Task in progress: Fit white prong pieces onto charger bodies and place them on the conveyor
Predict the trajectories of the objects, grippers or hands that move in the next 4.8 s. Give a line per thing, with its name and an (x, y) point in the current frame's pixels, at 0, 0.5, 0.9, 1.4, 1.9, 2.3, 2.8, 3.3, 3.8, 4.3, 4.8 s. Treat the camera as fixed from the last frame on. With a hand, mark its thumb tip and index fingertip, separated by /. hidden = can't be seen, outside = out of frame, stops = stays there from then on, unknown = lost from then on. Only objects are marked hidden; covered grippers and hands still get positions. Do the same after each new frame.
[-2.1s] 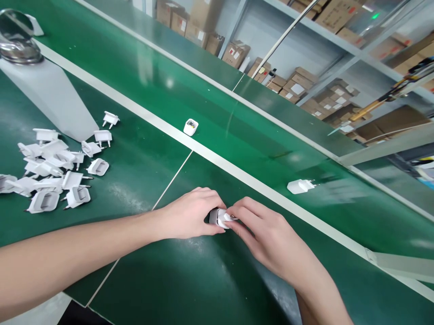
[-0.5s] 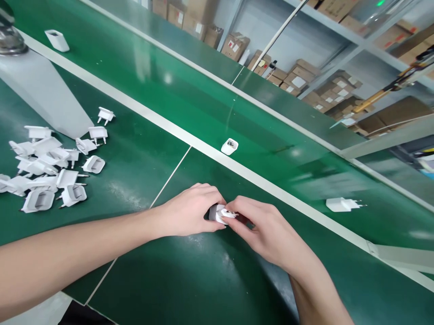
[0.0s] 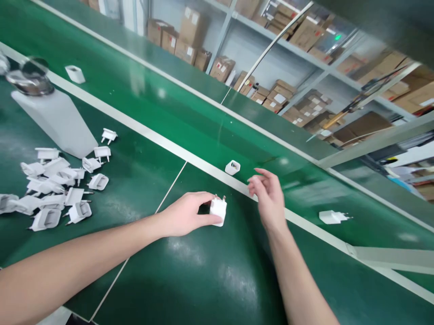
white charger body: (218, 213) (231, 156) (292, 201) stops
white prong piece: (219, 202) (236, 151) (300, 200) stops
white charger body: (233, 168) (246, 176) (220, 204) (212, 215) (209, 219) (209, 219) (209, 219) (207, 224) (211, 226) stops
white prong piece: (98, 181) (98, 181) hidden hidden hidden (208, 191) (247, 217) (244, 217) (235, 221) (229, 223) (223, 226)
left hand: (223, 223)/(224, 211) (228, 153)/(226, 147) (208, 158)/(216, 141) (114, 179)/(130, 170) (110, 198)/(129, 194) (226, 206)/(233, 208) (229, 246)/(239, 204) (211, 243)/(218, 220) (219, 255)/(210, 230) (213, 249)/(207, 233) (211, 245)/(205, 231)
right hand: (256, 179)/(256, 167) (248, 179)/(248, 175) (217, 205)/(215, 187) (208, 224)/(205, 191) (240, 224)/(234, 211) (249, 227)/(242, 212) (275, 223)/(266, 211) (255, 220)/(249, 210) (244, 223)/(240, 221) (216, 241)/(223, 234) (215, 236)/(216, 235)

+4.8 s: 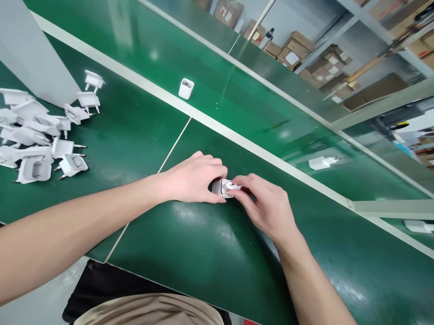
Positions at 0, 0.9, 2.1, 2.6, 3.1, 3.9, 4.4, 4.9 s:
white charger body: (220, 188) (218, 187) (316, 141) stops
white prong piece: (230, 188) (225, 182) (326, 137) stops
white charger body: (186, 88) (186, 88) (240, 143) (207, 193) (208, 206) (228, 208) (238, 209) (239, 210)
white prong piece: (94, 79) (94, 79) (94, 79) hidden hidden (270, 199) (283, 208) (259, 213)
left hand: (225, 199)/(218, 187) (225, 198)/(217, 186) (220, 91)/(218, 82) (120, 97)/(128, 92) (122, 100)/(118, 86) (277, 224)/(308, 182) (235, 221)/(241, 204) (242, 218)/(241, 207)
right hand: (231, 189)/(231, 188) (228, 190)/(228, 192) (235, 149)/(234, 135) (205, 201)/(202, 181) (215, 212)/(218, 169) (273, 200)/(256, 185) (283, 211)/(268, 193) (254, 217)/(243, 204)

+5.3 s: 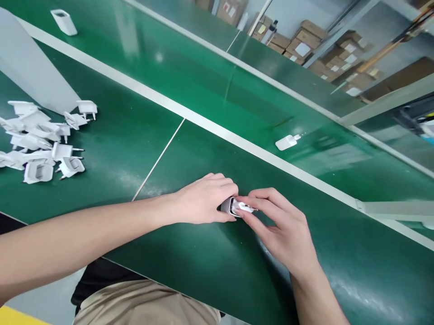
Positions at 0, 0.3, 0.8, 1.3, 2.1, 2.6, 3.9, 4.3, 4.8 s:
white charger body: (229, 206) (234, 207) (229, 206) (229, 206) (223, 126) outside stops
white prong piece: (242, 208) (270, 203) (242, 209) (243, 207) (235, 113) outside stops
white charger body: (64, 23) (64, 23) (64, 23) (64, 23) (64, 23) (64, 23) (201, 140) (190, 198) (188, 207)
white prong piece: (87, 107) (87, 107) (87, 107) (87, 107) (87, 107) (87, 107) (87, 107) (115, 108) (144, 110)
left hand: (234, 219)/(230, 205) (234, 218)/(232, 205) (234, 219)/(229, 206) (237, 217)/(230, 205) (229, 151)/(223, 116) (217, 130)/(210, 112) (172, 89)/(172, 97) (87, 93)/(80, 76) outside
right hand: (243, 208)/(238, 202) (260, 203)/(262, 201) (237, 210)/(235, 204) (235, 210)/(234, 199) (227, 118)/(230, 117) (260, 92)/(288, 79) (215, 147)/(217, 140) (201, 197)/(193, 176) (192, 208)/(180, 186)

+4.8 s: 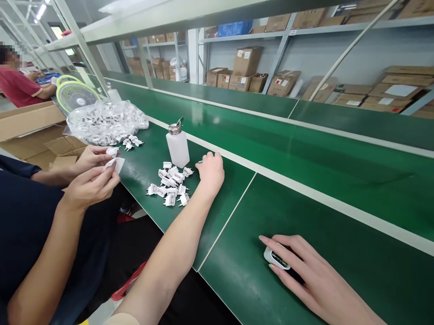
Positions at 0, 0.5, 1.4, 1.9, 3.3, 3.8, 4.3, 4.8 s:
white charger body: (277, 258) (269, 251) (269, 251) (269, 251) (313, 259) (306, 256) stops
white prong piece: (225, 170) (242, 172) (311, 233) (330, 234) hidden (316, 260) (319, 264) (320, 261)
left hand: (171, 153)/(171, 153) (250, 170)/(250, 169) (345, 247)/(346, 226) (287, 258)/(284, 223) (324, 282)/(306, 259) (319, 275)/(303, 256) (318, 275)/(304, 256) (323, 279)/(301, 256)
right hand: (274, 266)/(261, 238) (276, 249)/(278, 217) (318, 238)/(330, 242) (345, 230)/(329, 236) (329, 240)/(332, 252) (316, 262)/(313, 249) (318, 264)/(313, 254) (322, 260)/(315, 253)

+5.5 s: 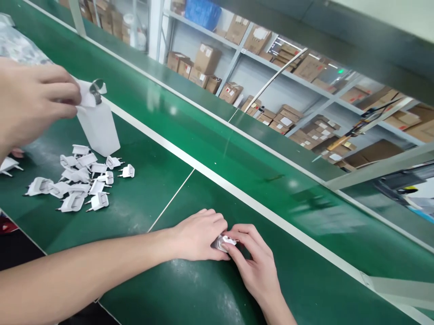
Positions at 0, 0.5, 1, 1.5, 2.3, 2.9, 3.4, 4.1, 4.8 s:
white charger body: (220, 243) (218, 238) (231, 245) (237, 245) (223, 238) (223, 186) (331, 236) stops
white prong piece: (229, 241) (226, 237) (235, 240) (245, 240) (236, 240) (235, 185) (267, 201) (340, 237) (340, 237)
white charger body: (135, 110) (135, 110) (135, 110) (135, 110) (135, 110) (135, 110) (135, 110) (162, 126) (195, 209)
white prong piece: (128, 171) (128, 171) (128, 171) (128, 171) (128, 171) (128, 171) (128, 171) (154, 173) (185, 177)
left hand: (228, 259)/(219, 242) (225, 251)/(219, 238) (227, 252)/(226, 237) (235, 256)/(216, 237) (229, 245)/(215, 233) (229, 217)/(218, 189) (221, 198)/(210, 187) (128, 165)/(132, 168) (189, 184)/(187, 170)
right hand: (226, 242)/(223, 238) (217, 241)/(222, 219) (214, 243)/(222, 214) (236, 230)/(228, 225) (235, 227)/(230, 228) (235, 184)/(230, 182) (248, 162)/(254, 163) (166, 131)/(169, 126) (197, 212)/(203, 196)

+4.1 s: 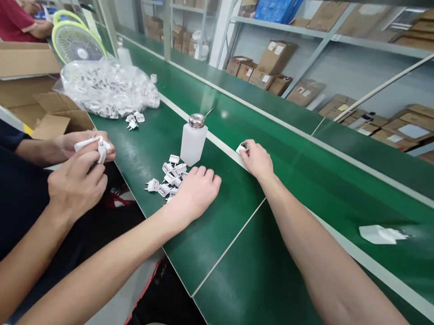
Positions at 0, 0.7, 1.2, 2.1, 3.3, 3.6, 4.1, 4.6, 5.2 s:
white charger body: (242, 149) (292, 258) (322, 292) (303, 284) (307, 290) (305, 287) (305, 289) (307, 292) (305, 288)
white prong piece: (235, 199) (275, 213) (330, 267) (362, 284) (328, 296) (321, 293) (324, 297) (326, 300) (323, 294)
left hand: (211, 185)/(213, 188) (282, 224)/(279, 207) (331, 276)/(339, 260) (307, 297)/(306, 286) (314, 305)/(298, 288) (309, 302)/(297, 286) (312, 305)/(300, 286) (314, 306)/(296, 286) (312, 306)/(295, 285)
right hand: (239, 151)/(242, 146) (284, 257)/(288, 237) (364, 288)/(341, 269) (378, 292)/(358, 266) (327, 308)/(330, 288) (333, 306)/(331, 295) (331, 307)/(332, 295) (334, 309)/(329, 298) (332, 312)/(318, 298)

